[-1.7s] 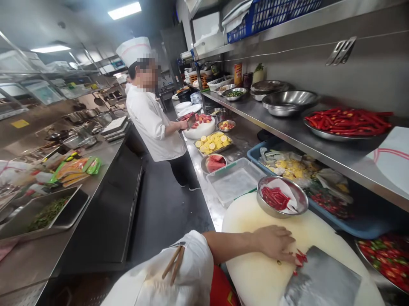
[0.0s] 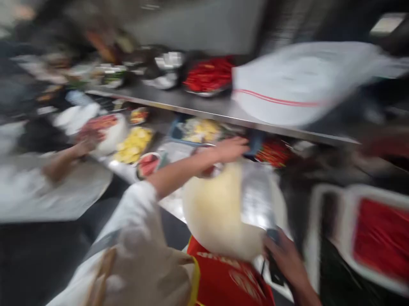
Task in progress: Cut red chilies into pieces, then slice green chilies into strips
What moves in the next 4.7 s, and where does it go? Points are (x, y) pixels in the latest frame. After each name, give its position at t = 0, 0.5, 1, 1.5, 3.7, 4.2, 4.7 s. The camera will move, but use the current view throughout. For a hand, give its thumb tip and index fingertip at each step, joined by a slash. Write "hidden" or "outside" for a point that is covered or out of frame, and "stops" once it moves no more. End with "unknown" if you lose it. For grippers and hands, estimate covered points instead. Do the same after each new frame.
steel cleaver with black handle: (258, 202) (252, 236) (252, 224) (253, 213) hidden (276, 232) (276, 230)
handful of whole red chilies: hidden hidden hidden outside (235, 189) stops
left hand: (243, 157)/(252, 156) (397, 258)/(407, 252) (382, 256)/(402, 244) outside (233, 201)/(231, 198) (240, 217)/(242, 215) (226, 214)/(230, 213)
right hand: (264, 236)/(268, 245) (258, 263)/(258, 261) unknown

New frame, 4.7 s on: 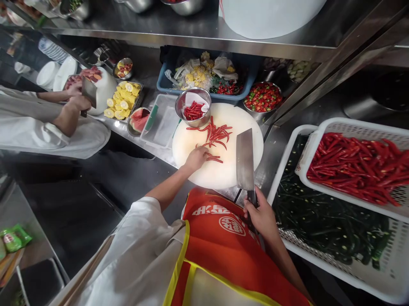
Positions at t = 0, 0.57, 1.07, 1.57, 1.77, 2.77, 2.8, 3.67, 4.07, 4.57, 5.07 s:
steel cleaver with black handle: (245, 162) (246, 162) (244, 161) (243, 160) (245, 165) (230, 170) (230, 170) (231, 168) (231, 167) (227, 168) (221, 165)
left hand: (206, 155)/(210, 154) (201, 147)/(205, 144) (201, 146)/(201, 146) (210, 145)/(214, 144) (210, 152)/(212, 153) (216, 161)/(216, 160) (214, 159)/(216, 159) (194, 151)/(203, 148) (196, 151)/(199, 150) (216, 162)/(214, 160) (210, 165)/(210, 163)

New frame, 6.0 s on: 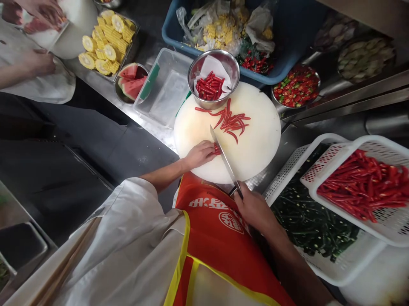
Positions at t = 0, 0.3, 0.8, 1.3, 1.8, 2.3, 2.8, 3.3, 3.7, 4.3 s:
steel cleaver with black handle: (224, 156) (220, 150) (224, 159) (226, 157) (224, 156) (222, 155) (213, 156) (205, 153) (201, 147) (205, 144)
small bunch of red chilies: (216, 149) (215, 150) (203, 143) (199, 144) (197, 138) (200, 138) (197, 142) (197, 140) stops
left hand: (217, 156)/(216, 155) (216, 157)/(217, 155) (200, 139)/(202, 142) (196, 142)/(206, 146) (191, 139)/(201, 132) (199, 142)/(201, 142) (194, 153)/(198, 143) (195, 147)/(199, 139) (194, 145)/(196, 145) (194, 142)/(196, 143)
right hand: (237, 192)/(235, 184) (231, 183)/(228, 175) (234, 193)/(231, 184) (231, 193)/(229, 184) (224, 191)/(224, 182) (218, 188)/(220, 180) (202, 188)/(205, 181) (192, 186)/(197, 180) (189, 181)/(194, 174) (196, 174)/(197, 173)

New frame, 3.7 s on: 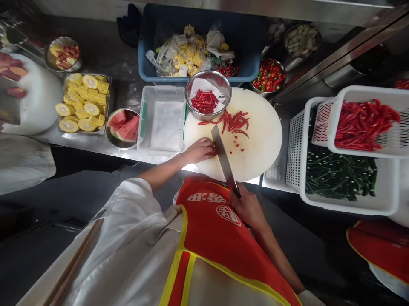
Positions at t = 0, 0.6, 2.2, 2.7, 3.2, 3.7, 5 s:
steel cleaver with black handle: (223, 156) (224, 151) hidden (260, 161) (274, 151) (253, 157) (245, 158)
small bunch of red chilies: (212, 150) (212, 150) (223, 115) hidden hidden hidden hidden
small bunch of red chilies: hidden hidden hidden hidden (232, 140) (227, 151) (232, 153)
left hand: (216, 156)/(215, 156) (214, 154)/(215, 154) (230, 114)/(232, 115) (240, 128)/(242, 128) (231, 144)/(231, 142) (222, 152)/(223, 154) (230, 157)/(231, 155)
right hand: (232, 192)/(229, 183) (233, 182)/(231, 181) unknown

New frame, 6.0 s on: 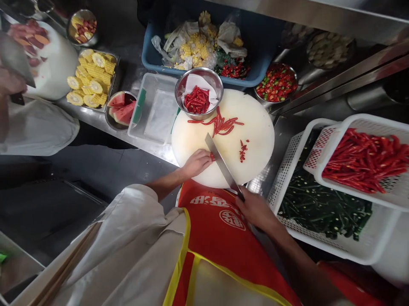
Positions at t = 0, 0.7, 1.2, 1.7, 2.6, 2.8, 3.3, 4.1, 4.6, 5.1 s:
steel cleaver with black handle: (227, 167) (235, 168) (236, 172) (219, 168) (209, 166) (206, 165) (204, 157) (218, 172) (211, 146) (219, 173)
small bunch of red chilies: (212, 157) (201, 157) (201, 156) (202, 155) (199, 156) (198, 155) (197, 156) (204, 152) (204, 118) hidden
left hand: (212, 163)/(213, 164) (196, 156)/(204, 156) (194, 160)/(209, 162) (203, 162)/(204, 150) (199, 161)/(199, 160) (199, 162)/(200, 162) (200, 161)/(201, 161) (206, 152)/(205, 152) (206, 124)/(205, 123) (219, 117)/(220, 120)

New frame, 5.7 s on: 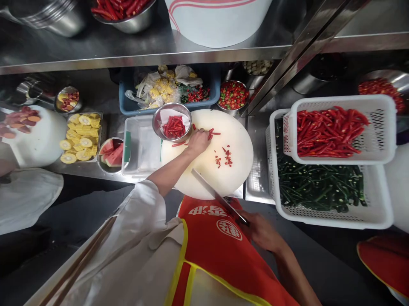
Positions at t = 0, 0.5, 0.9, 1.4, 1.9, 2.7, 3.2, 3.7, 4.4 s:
steel cleaver with black handle: (214, 192) (227, 172) (219, 173) (218, 171) (216, 175) (211, 175) (214, 182) (216, 177) (217, 172)
handful of whole red chilies: (208, 133) (191, 140) stops
small bunch of red chilies: hidden (201, 161) (197, 165) (198, 166) (201, 166) (198, 170) (198, 171) (189, 171) (190, 175)
left hand: (209, 138)/(208, 139) (202, 164)/(204, 162) (187, 161)/(189, 161) (197, 176)/(200, 176) (201, 171)/(202, 170) (200, 178)/(201, 175) (200, 176)/(202, 174) (193, 169)/(193, 172) (185, 173)/(197, 175)
right hand: (239, 221)/(230, 217) (243, 207)/(238, 205) (237, 208)/(230, 198) (232, 206)/(228, 196) (233, 210)/(227, 197) (232, 209)/(226, 195) (235, 217)/(229, 209) (236, 208)/(231, 203) (229, 205)/(230, 208)

